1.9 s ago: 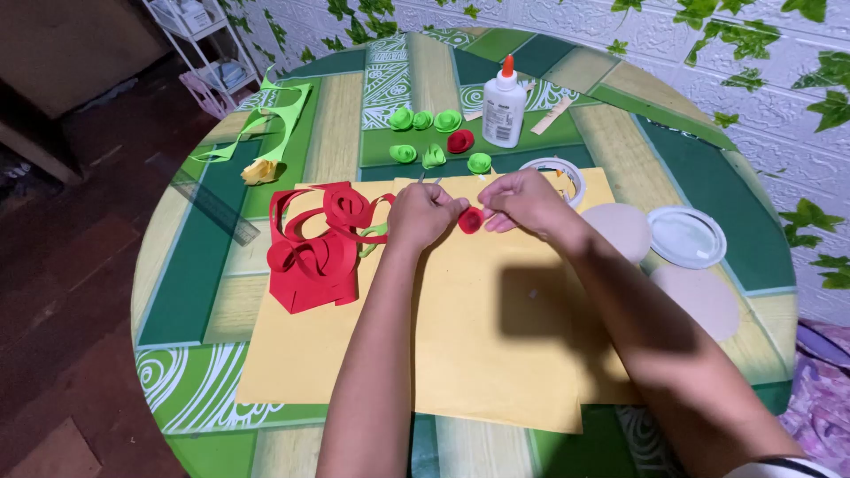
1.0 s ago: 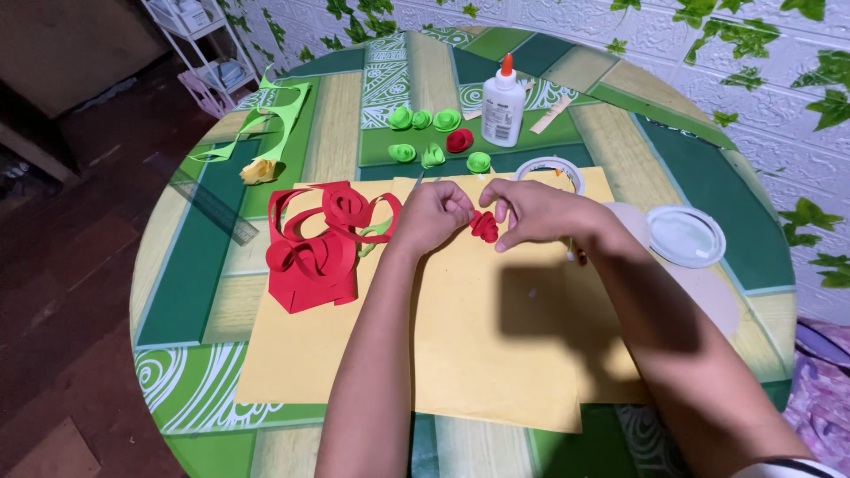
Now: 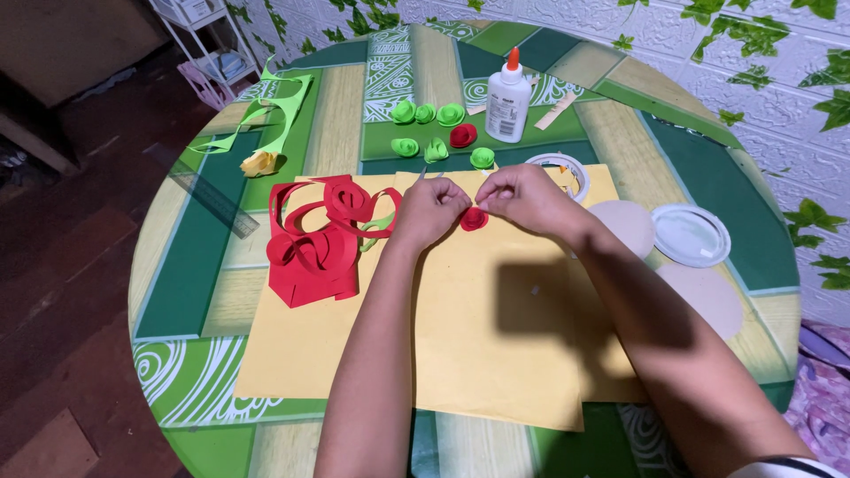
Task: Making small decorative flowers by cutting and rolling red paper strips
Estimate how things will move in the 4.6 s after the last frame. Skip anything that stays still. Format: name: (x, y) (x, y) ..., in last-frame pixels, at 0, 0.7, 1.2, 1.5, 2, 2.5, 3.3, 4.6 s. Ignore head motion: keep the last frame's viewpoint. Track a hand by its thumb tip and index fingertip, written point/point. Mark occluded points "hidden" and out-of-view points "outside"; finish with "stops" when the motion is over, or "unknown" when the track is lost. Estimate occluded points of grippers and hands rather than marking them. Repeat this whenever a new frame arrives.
white tape roll: (555, 179) (555, 179) (552, 185) (551, 188) (541, 160) (523, 215) (532, 211) (529, 229)
green-handled scissors: (396, 218) (396, 218) (396, 218) (396, 218) (396, 218) (396, 218) (415, 215) (488, 213)
loose red paper spiral strip: (356, 204) (356, 204) (356, 204) (369, 191) (364, 194) (347, 178) (355, 190) (355, 190)
left hand: (463, 202)/(465, 204) (431, 174)/(437, 176) (411, 213)/(411, 218) (397, 249)/(397, 240) (398, 235)/(398, 231) (387, 203)/(368, 170) (390, 238)/(389, 226) (439, 235)/(455, 193)
right hand: (484, 209)/(477, 205) (582, 153)/(581, 142) (525, 182)/(527, 153) (522, 205)/(524, 150) (521, 176)/(538, 105) (518, 235)/(510, 171) (528, 225)/(534, 165) (526, 248)/(523, 192)

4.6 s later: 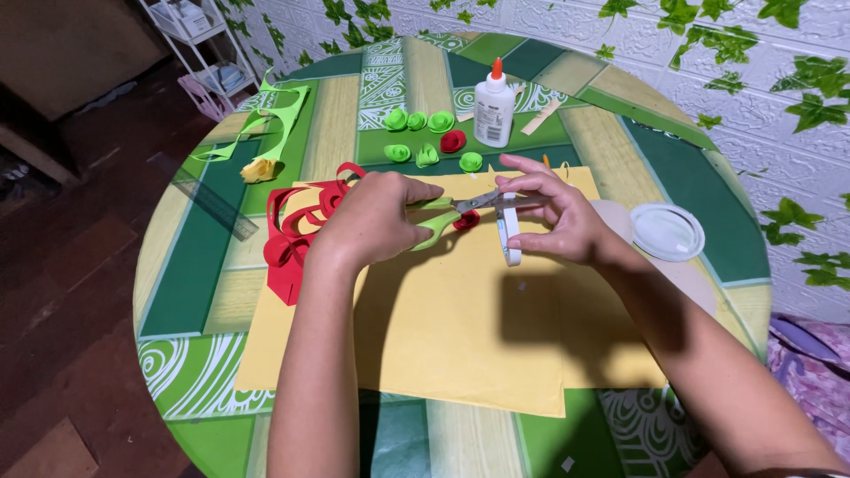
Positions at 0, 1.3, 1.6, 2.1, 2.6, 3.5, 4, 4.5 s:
white tape roll: (509, 228) (509, 231) (510, 231) (512, 219) (536, 225) stops
green-handled scissors: (458, 208) (454, 210) (456, 207) (390, 212) (397, 217) (387, 234) stops
small piece of white tape: hidden hidden hidden (532, 147) (527, 166) (491, 187) (477, 196) (436, 196)
left hand: (424, 235)/(439, 195) (419, 232)/(434, 206) (427, 236)/(434, 206) (378, 228)/(372, 216) (379, 246)/(380, 234) (480, 187)/(480, 180) (467, 193)/(471, 192) (432, 194)/(432, 191)
right hand: (507, 247)/(504, 194) (511, 247)/(504, 195) (511, 246)/(504, 189) (510, 228)/(535, 143) (518, 237)/(520, 169) (514, 247)/(493, 184) (523, 226)/(510, 168) (479, 205)/(472, 200)

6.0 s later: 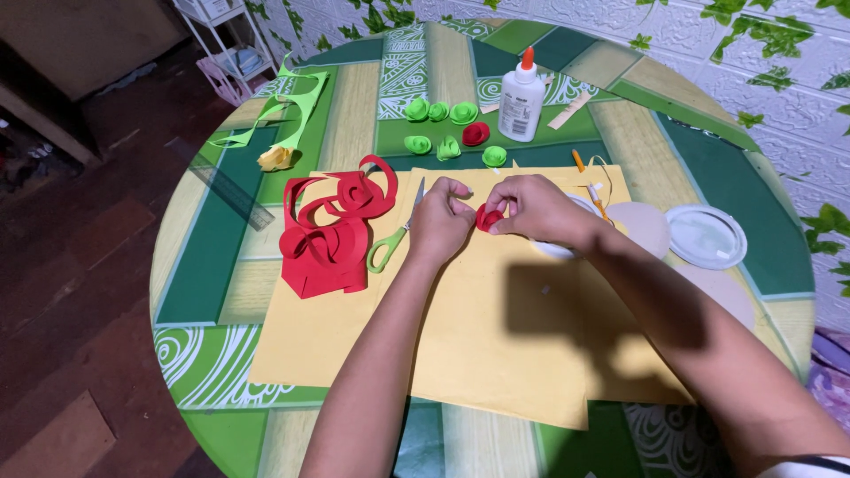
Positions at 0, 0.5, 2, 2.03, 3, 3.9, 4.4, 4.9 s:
rolled red paper flower: (487, 218) (489, 216) (501, 202) (501, 202) (502, 203) (497, 209) (495, 206) (494, 214)
left hand: (466, 216)/(466, 195) (471, 213)/(466, 191) (485, 201)/(491, 198) (486, 201)/(492, 198) (489, 202)/(485, 202) (491, 210)/(489, 202) (487, 200)/(490, 208) (487, 213)/(487, 213)
right hand: (495, 235)/(491, 216) (498, 234)/(492, 215) (503, 231)/(503, 203) (503, 231)/(503, 203) (505, 232)/(503, 206) (503, 238)/(499, 214) (499, 231)/(498, 208) (499, 236)/(495, 216)

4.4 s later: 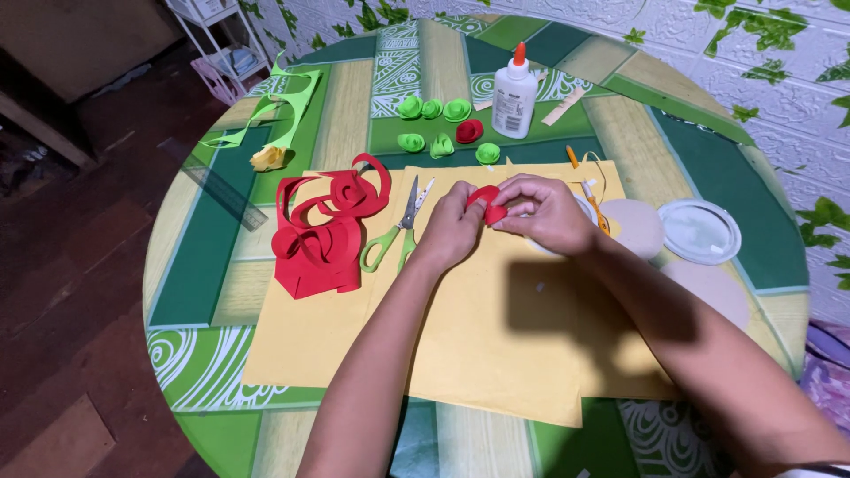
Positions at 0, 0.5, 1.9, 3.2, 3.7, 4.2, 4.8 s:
left hand: (480, 198)/(484, 206) (480, 211)/(480, 211) (480, 214)/(477, 215) (485, 220)/(487, 219) (484, 214)/(485, 211) stops
right hand: (493, 229)/(491, 206) (492, 234)/(488, 214) (491, 260)/(482, 220) (493, 219)/(491, 219) (500, 206)/(498, 210) (500, 203)/(499, 204) (496, 210)/(493, 208)

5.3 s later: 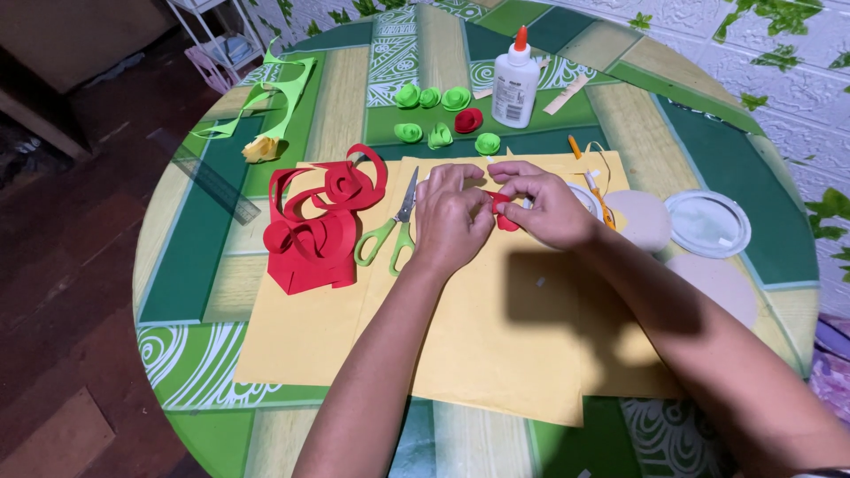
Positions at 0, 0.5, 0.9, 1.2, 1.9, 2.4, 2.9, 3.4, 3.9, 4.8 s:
small piece of white tape: (497, 207) (480, 199) (467, 192) (435, 179) hidden hidden hidden hidden hidden hidden
left hand: (487, 210)/(487, 212) (481, 208)/(481, 212) (454, 192)/(456, 195) (424, 184)/(420, 189) (420, 173)/(429, 158) (485, 200)/(489, 190) (481, 201)/(484, 192) (475, 204)/(477, 196) (479, 211)/(476, 199) (502, 211)/(499, 199)
right hand: (499, 208)/(495, 205) (500, 207)/(496, 205) (503, 205)/(498, 204) (502, 203)/(497, 199) (505, 194)/(500, 186) (508, 195)/(500, 187) (546, 203)/(523, 186) (525, 226)/(506, 191) (516, 218)/(511, 205) (498, 201)/(501, 196)

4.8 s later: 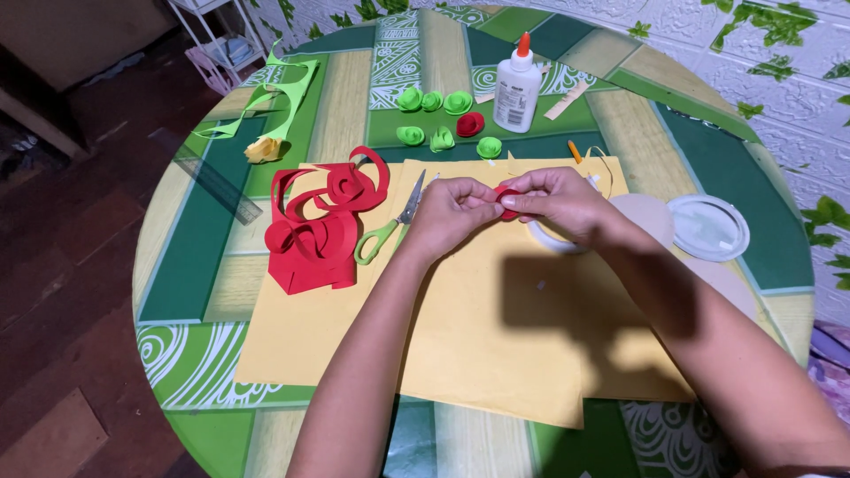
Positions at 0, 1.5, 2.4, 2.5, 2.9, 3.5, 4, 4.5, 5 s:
rolled red paper flower: (506, 203) (490, 230) (491, 214) (491, 214) (489, 203) (483, 192) (491, 194) (489, 194) (488, 207)
left hand: (503, 214)/(500, 202) (472, 231)/(483, 218) (478, 213)/(483, 201) (477, 212)/(481, 200) (480, 203)/(479, 190) (467, 195)/(467, 187) (478, 195)/(478, 186) (483, 195)/(480, 186) (480, 207)/(477, 201)
right hand: (499, 204)/(502, 198) (511, 221)/(498, 208) (505, 223)/(498, 205) (501, 221)/(491, 203) (504, 214)/(493, 191) (495, 210)/(494, 176) (505, 210)/(493, 182) (493, 214)/(490, 193) (496, 221)/(494, 203)

